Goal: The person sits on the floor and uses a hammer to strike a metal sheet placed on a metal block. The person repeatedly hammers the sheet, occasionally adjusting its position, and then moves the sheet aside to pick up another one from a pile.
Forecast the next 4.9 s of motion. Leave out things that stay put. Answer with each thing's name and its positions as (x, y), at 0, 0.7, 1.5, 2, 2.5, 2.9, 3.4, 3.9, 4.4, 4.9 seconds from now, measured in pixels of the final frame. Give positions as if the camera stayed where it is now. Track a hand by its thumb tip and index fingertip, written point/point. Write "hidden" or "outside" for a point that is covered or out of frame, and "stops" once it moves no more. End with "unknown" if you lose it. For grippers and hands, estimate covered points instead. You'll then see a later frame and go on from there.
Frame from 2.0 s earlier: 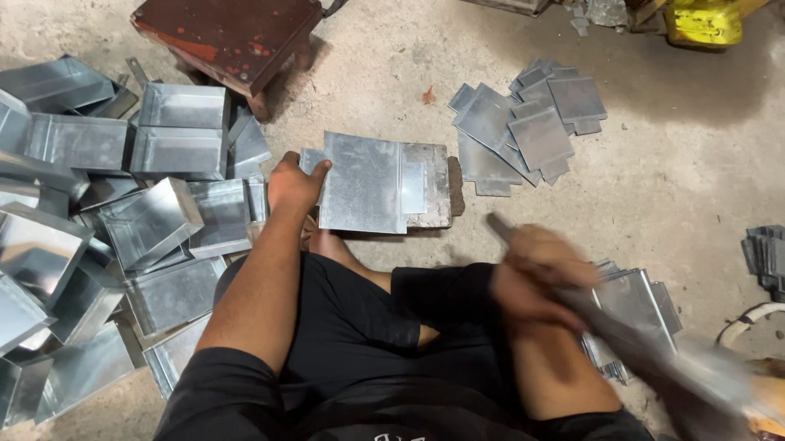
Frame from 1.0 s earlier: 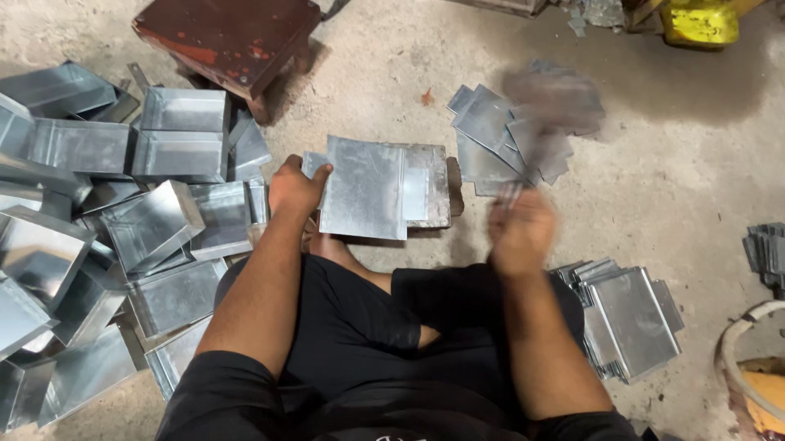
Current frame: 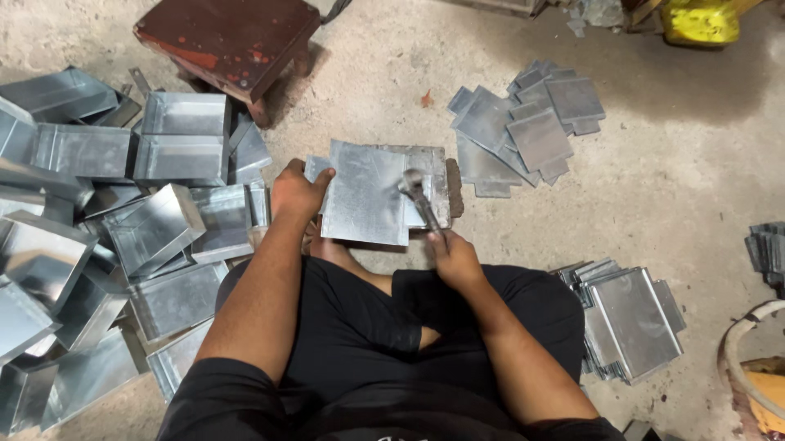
ball-peen hammer: (426, 211) (435, 191) (557, 149) (444, 171) (433, 194) (690, 233) (547, 125) (435, 174) (440, 177) (444, 170)
right hand: (439, 226)/(444, 233) (444, 213)/(445, 218) (527, 207)/(520, 208) (454, 202)/(453, 207) (445, 217)/(450, 214) (586, 227)/(572, 210) (517, 182)/(511, 177) (442, 208)/(451, 198) (448, 202)/(456, 191) (444, 205)/(459, 184)

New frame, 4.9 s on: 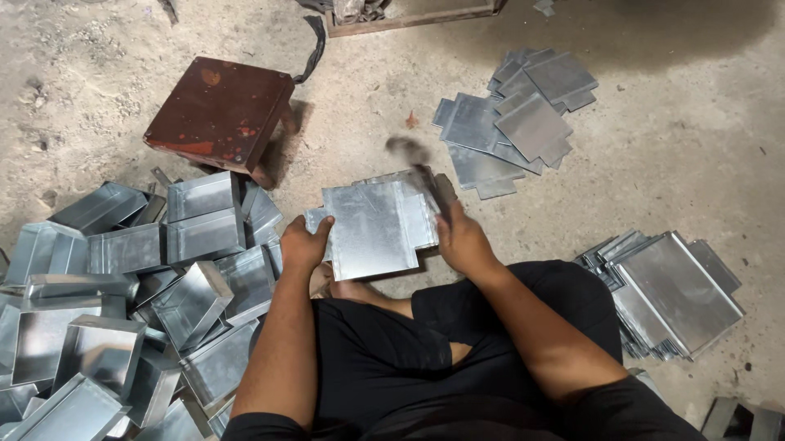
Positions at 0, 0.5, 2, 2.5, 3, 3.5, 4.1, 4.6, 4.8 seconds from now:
ball-peen hammer: (429, 184) (496, 148) (426, 203) (423, 217) (428, 225) (430, 223) (431, 221) (425, 226) (445, 200)
notched metal sheet: (370, 230) (349, 226) (354, 229) (353, 228) (351, 225) (344, 225) stops
left hand: (332, 217)/(303, 221) (303, 218)/(297, 219) (300, 219)/(294, 222) (300, 220)/(293, 226) (299, 216)/(290, 223) (294, 217)/(291, 215) stops
right hand: (438, 217)/(448, 193) (483, 199)/(486, 176) (433, 222)/(440, 205) (434, 235)/(439, 215) (438, 236)/(444, 220) (438, 236)/(443, 224) (436, 236)/(438, 216) (431, 241)/(434, 222) (450, 234)/(457, 211)

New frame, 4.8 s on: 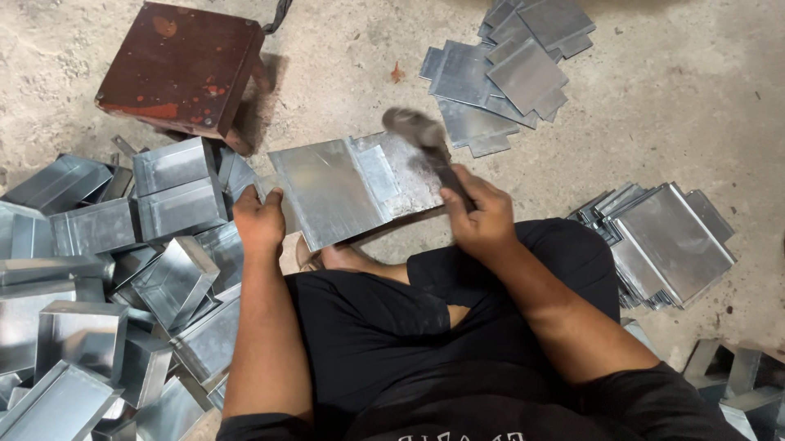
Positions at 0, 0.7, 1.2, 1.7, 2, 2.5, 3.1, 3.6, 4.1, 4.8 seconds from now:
ball-peen hammer: (439, 162) (428, 196) (438, 189) (469, 213) (468, 213) (466, 216) (478, 190) (676, 192) (595, 143) (599, 247)
notched metal sheet: (329, 194) (326, 189) (327, 195) (349, 179) (362, 195) (368, 183) (351, 178) (343, 174) stops
left hand: (277, 191)/(274, 189) (275, 189)/(272, 188) (282, 199)/(270, 197) (302, 209)/(301, 192) (303, 226)/(308, 186) (293, 205)/(283, 200) (321, 189)/(297, 201) (325, 176)/(276, 196) (313, 178)/(274, 202) (316, 181)/(281, 203)
right hand: (446, 198)/(453, 173) (435, 214)/(439, 193) (442, 209)/(442, 206) (460, 197)/(466, 209) (460, 195)/(466, 206) (459, 201)/(464, 210) (468, 204)/(470, 193) (647, 224)/(637, 183) (508, 185)/(518, 184) (503, 244)/(502, 224)

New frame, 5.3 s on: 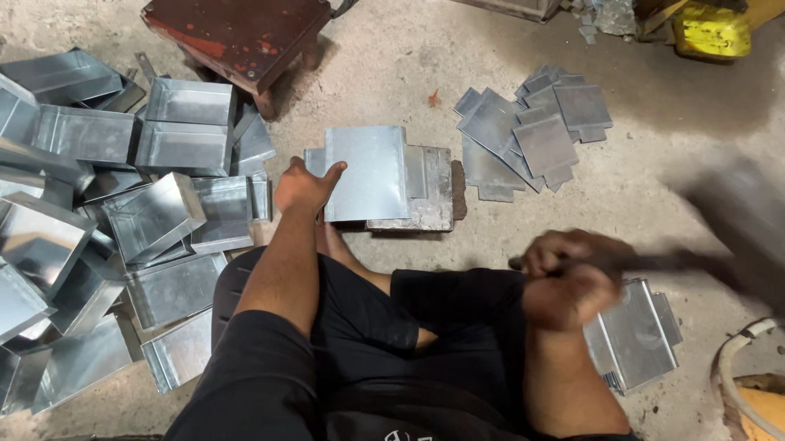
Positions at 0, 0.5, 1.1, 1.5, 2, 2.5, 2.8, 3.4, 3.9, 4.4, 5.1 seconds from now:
ball-peen hammer: (656, 263) (553, 214) (602, 208) (425, 224) (507, 247) (642, 327) (467, 191) (444, 206) (442, 209) (515, 242) (428, 209)
left hand: (347, 169)/(302, 177) (343, 167)/(299, 173) (342, 169)/(302, 175) (343, 168)/(304, 170) (345, 172)/(302, 169) (345, 176)/(298, 161) (344, 175)/(297, 161) (352, 166)/(306, 172) stops
right hand: (576, 273)/(552, 259) (523, 250)/(515, 251) (559, 248)/(536, 241) (451, 245)/(453, 240) (484, 257)/(475, 256) (545, 287)/(528, 264) (473, 229)/(468, 236) (453, 228)/(456, 224) (445, 231)/(455, 225) (466, 234)/(471, 228) (439, 230)/(443, 223)

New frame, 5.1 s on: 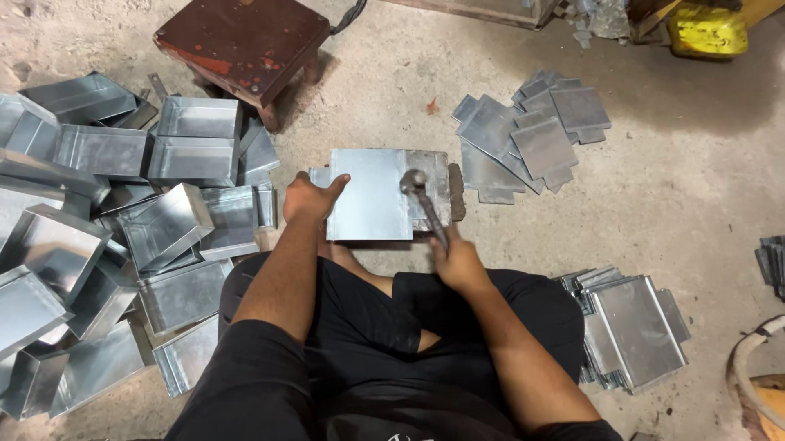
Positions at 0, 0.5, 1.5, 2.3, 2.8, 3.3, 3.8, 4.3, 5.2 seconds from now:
ball-peen hammer: (428, 211) (459, 210) (646, 170) (499, 212) (557, 206) (564, 143) (499, 144) (450, 170) (440, 185)
notched metal sheet: (369, 194) (375, 196) (391, 201) (415, 199) (418, 205) (413, 209) (422, 218) (415, 217) (436, 217)
left hand: (351, 179)/(308, 186) (351, 181)/(311, 190) (351, 184)/(310, 190) (351, 184)/(309, 190) (352, 186)/(308, 191) (349, 192)/(305, 197) stops
right hand: (439, 230)/(444, 223) (453, 232)/(464, 223) (565, 217)/(588, 185) (469, 219)/(477, 204) (495, 211)/(506, 197) (513, 194)/(530, 171) (476, 190)/(495, 166) (446, 199)/(458, 177) (435, 206)/(445, 188)

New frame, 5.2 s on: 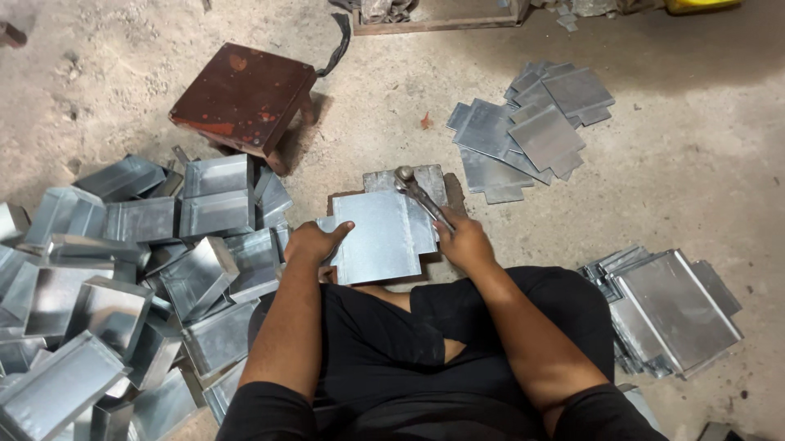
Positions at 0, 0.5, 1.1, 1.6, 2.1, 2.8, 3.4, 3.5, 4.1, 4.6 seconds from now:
ball-peen hammer: (427, 202) (441, 210) (441, 221) (484, 246) (456, 238) (466, 235) stops
notched metal sheet: (375, 236) (371, 228) (369, 227) (366, 208) (554, 129) stops
notched metal sheet: (678, 311) (678, 311) (678, 311) (678, 311) (678, 311) (678, 311) (700, 314) (694, 298) (687, 229) (383, 233)
left hand: (355, 226)/(317, 237) (349, 214)/(313, 227) (334, 209)/(311, 221) (312, 205)/(314, 206) (437, 179)/(414, 168) (335, 219)/(333, 222) (369, 223)/(364, 222) (370, 226)/(365, 224) (379, 232)/(373, 229) (324, 214)/(347, 217)
right hand: (435, 222)/(441, 202) (443, 234)/(446, 218) (451, 245)/(452, 238) (466, 254)/(468, 257) (444, 263)/(449, 252) (496, 224)/(531, 193) (633, 270)/(702, 287) (618, 257)/(688, 265) (681, 227)/(688, 193) (413, 274)/(390, 265)

